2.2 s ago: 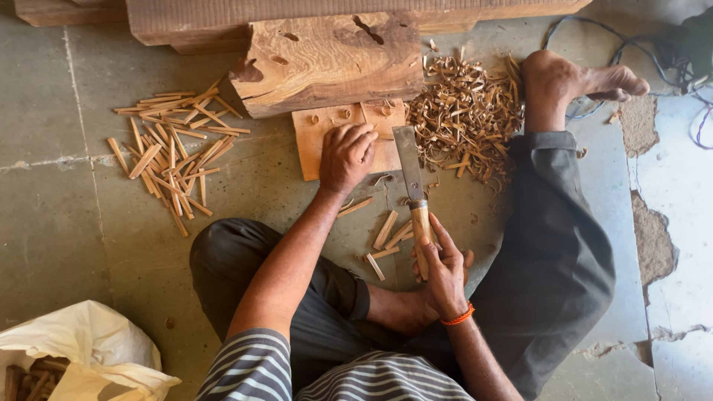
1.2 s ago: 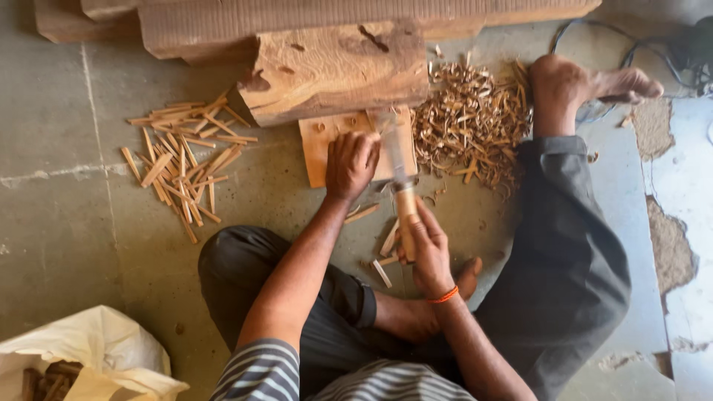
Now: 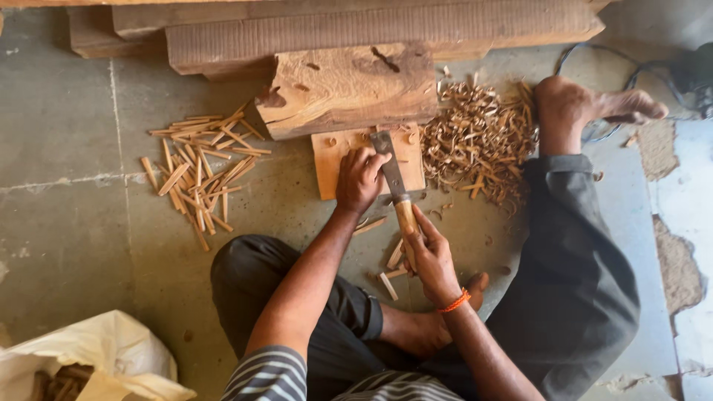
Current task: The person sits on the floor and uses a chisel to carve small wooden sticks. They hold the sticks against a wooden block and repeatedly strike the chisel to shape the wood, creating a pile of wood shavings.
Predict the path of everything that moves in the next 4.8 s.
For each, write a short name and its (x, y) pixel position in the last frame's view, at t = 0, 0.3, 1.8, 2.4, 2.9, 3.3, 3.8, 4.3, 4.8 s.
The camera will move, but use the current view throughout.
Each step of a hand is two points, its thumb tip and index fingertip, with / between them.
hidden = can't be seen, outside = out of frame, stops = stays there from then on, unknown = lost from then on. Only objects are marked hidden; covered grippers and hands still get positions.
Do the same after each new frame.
flat chisel with wooden handle: (399, 196) (398, 192) (411, 224) (428, 228) (426, 233) (424, 230) (435, 223) (437, 219) (413, 219)
small wooden stick: (370, 225) (370, 225) (370, 225) (367, 220) (362, 205) (366, 130) (366, 129) (370, 132) (374, 130)
left hand: (375, 163)/(386, 149) (374, 164)/(385, 150) (392, 116)/(384, 117) (363, 223)/(357, 216) (360, 210)/(363, 213) (367, 148)/(368, 142) (378, 160)/(374, 145) (380, 165)/(377, 154) (373, 158)/(379, 138)
right hand: (404, 223)/(409, 201) (405, 223)/(407, 201) (413, 263)/(420, 237) (443, 264)/(445, 241) (437, 267)/(440, 244) (435, 263)/(438, 243) (449, 259)/(449, 240) (445, 256)/(445, 237) (425, 258)/(429, 230)

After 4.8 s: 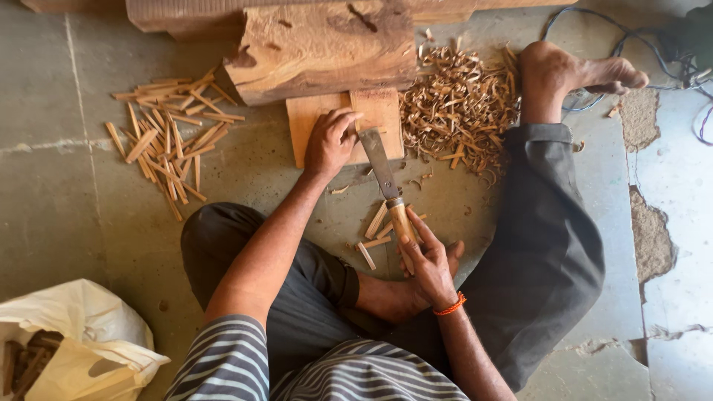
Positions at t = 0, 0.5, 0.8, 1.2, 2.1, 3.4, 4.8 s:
flat chisel with wooden handle: (392, 198) (384, 201) (385, 200) (379, 181) (419, 177) (374, 163) (392, 200)
left hand: (352, 136)/(358, 115) (352, 135)/(357, 117) (354, 134)/(357, 117) (354, 130)/(364, 128) (369, 143)/(369, 123) (355, 136)/(367, 126) (360, 135)/(366, 132)
right hand: (404, 237)/(410, 210) (391, 239)/(398, 216) (392, 240)/(401, 216) (385, 222)/(395, 198) (419, 218)/(424, 193) (376, 191)/(384, 170) (401, 241)/(408, 216)

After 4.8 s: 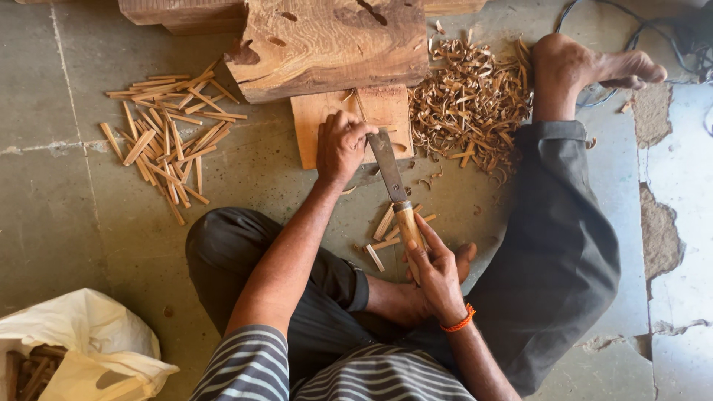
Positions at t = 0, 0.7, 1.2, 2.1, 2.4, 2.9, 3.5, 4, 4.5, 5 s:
flat chisel with wooden handle: (400, 202) (384, 165) (424, 182) (419, 185) (422, 188) (396, 186) (380, 150) (384, 166) (386, 164) (405, 176)
right hand: (410, 245)/(417, 218) (389, 210)/(396, 184) (429, 224)/(434, 198) (425, 226)/(432, 200) (426, 231)/(434, 205) (405, 226)/(411, 200) (390, 197)/(396, 174) (389, 201)/(398, 177) (401, 201)/(400, 180) (414, 212)/(418, 189)

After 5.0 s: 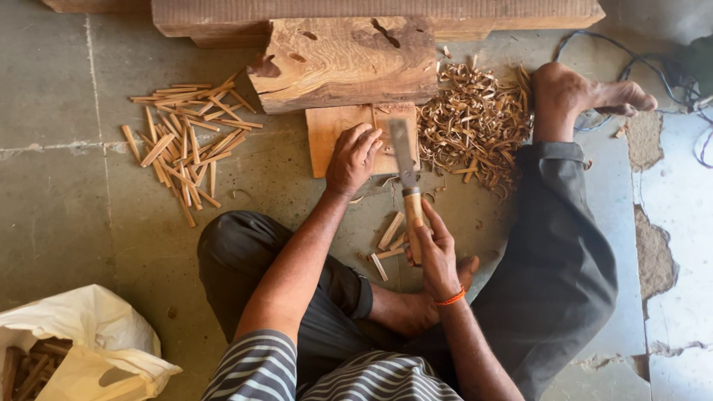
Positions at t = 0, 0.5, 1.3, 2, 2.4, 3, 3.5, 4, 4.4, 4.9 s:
flat chisel with wooden handle: (410, 188) (402, 184) (390, 168) (418, 216) (412, 217) (411, 213) (401, 224) (415, 230) (424, 227) (406, 207)
small wooden stick: (373, 120) (373, 116) (380, 122) (387, 128) (383, 121) (379, 113) (384, 115) (390, 116) (383, 119) (373, 118)
thin wood sliver: (403, 156) (403, 156) (403, 156) (403, 156) (403, 156) (403, 156) (403, 156) (392, 185) (378, 210) (378, 210)
left hand: (378, 144)/(374, 133) (378, 148)/(374, 134) (376, 146)/(377, 135) (375, 110)/(370, 99) (387, 147)/(387, 130) (381, 128)/(380, 122) (383, 112)/(380, 117) (381, 148)/(380, 133) (378, 152)/(380, 137) (376, 150)/(380, 126)
right hand: (418, 224)/(422, 202) (409, 220)/(415, 199) (391, 205)/(400, 185) (424, 253)/(426, 231) (417, 252)/(419, 229) (417, 249)/(421, 226) (411, 259)/(415, 236) (425, 269)/(425, 246) (430, 264)/(435, 241) (414, 245)/(418, 222)

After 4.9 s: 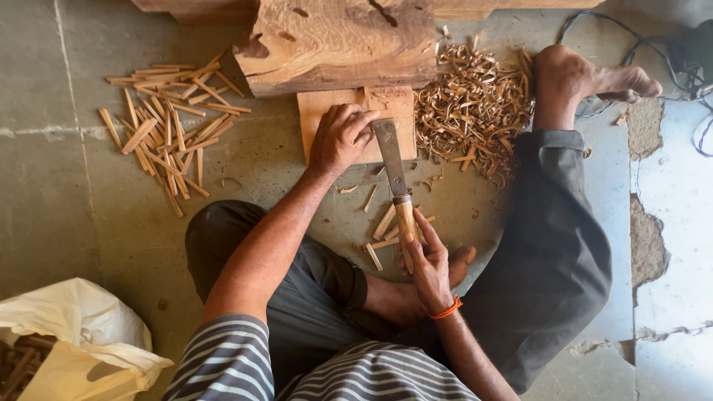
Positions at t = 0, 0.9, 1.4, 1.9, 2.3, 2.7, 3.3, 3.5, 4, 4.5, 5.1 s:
flat chisel with wooden handle: (401, 197) (386, 165) (383, 162) (408, 213) (402, 208) (424, 216) (508, 220) (514, 214) (458, 209) (470, 228) (467, 224)
small wooden stick: (365, 102) hidden hidden (347, 104) (230, 109) (213, 173) stops
small wooden stick: (383, 222) (383, 222) (383, 222) (383, 222) (383, 222) (383, 222) (383, 222) (383, 222) (374, 205) (423, 268) (439, 257)
small wooden stick: (387, 224) (387, 224) (387, 224) (387, 224) (387, 224) (387, 224) (387, 224) (387, 224) (376, 203) (424, 259) (372, 210)
left hand: (370, 136)/(374, 111) (366, 133)/(376, 117) (366, 137)/(375, 116) (338, 106)/(337, 96) (240, 118)/(218, 94) (462, 110)/(457, 94) (422, 159)/(414, 160) (365, 215)/(362, 211) (371, 214)/(372, 201) (415, 275)/(423, 266) (440, 263)/(441, 251)
right hand: (409, 237)/(413, 213) (389, 206)/(398, 183) (389, 197)/(393, 176) (417, 248)/(420, 225) (397, 247)/(407, 220) (422, 253)/(429, 228) (487, 254)/(493, 232) (501, 256)/(502, 227) (445, 254)/(452, 230) (439, 276)/(455, 249) (439, 271)/(454, 244)

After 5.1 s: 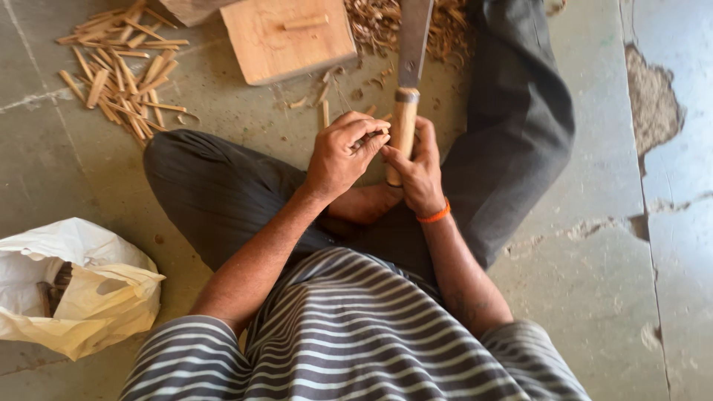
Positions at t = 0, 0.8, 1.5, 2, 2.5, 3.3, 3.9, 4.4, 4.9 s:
flat chisel with wooden handle: (408, 92) (376, 94) (350, 92) (384, 97) (358, 108) (331, 61) (331, 70) (375, 76) (369, 93)
small wooden stick: (379, 129) (300, 4) (303, 12) (304, 14) (307, 16) hidden hidden (302, 13) (302, 16)
left hand: (380, 134)/(379, 122) (325, 38)/(316, 29) (321, 51)/(317, 29) (328, 48)/(316, 31) (318, 49)/(317, 23) (313, 42)/(324, 30) (314, 38)/(316, 26) (323, 43)/(321, 34) (324, 48)/(323, 32)
right hand: (388, 148)/(403, 120) (382, 135)/(394, 109) (356, 128)/(368, 103) (385, 138)/(398, 113) (372, 138)/(375, 120) (344, 98)/(350, 79) (344, 98)/(347, 80) (383, 116)/(390, 94) (376, 131)/(386, 107)

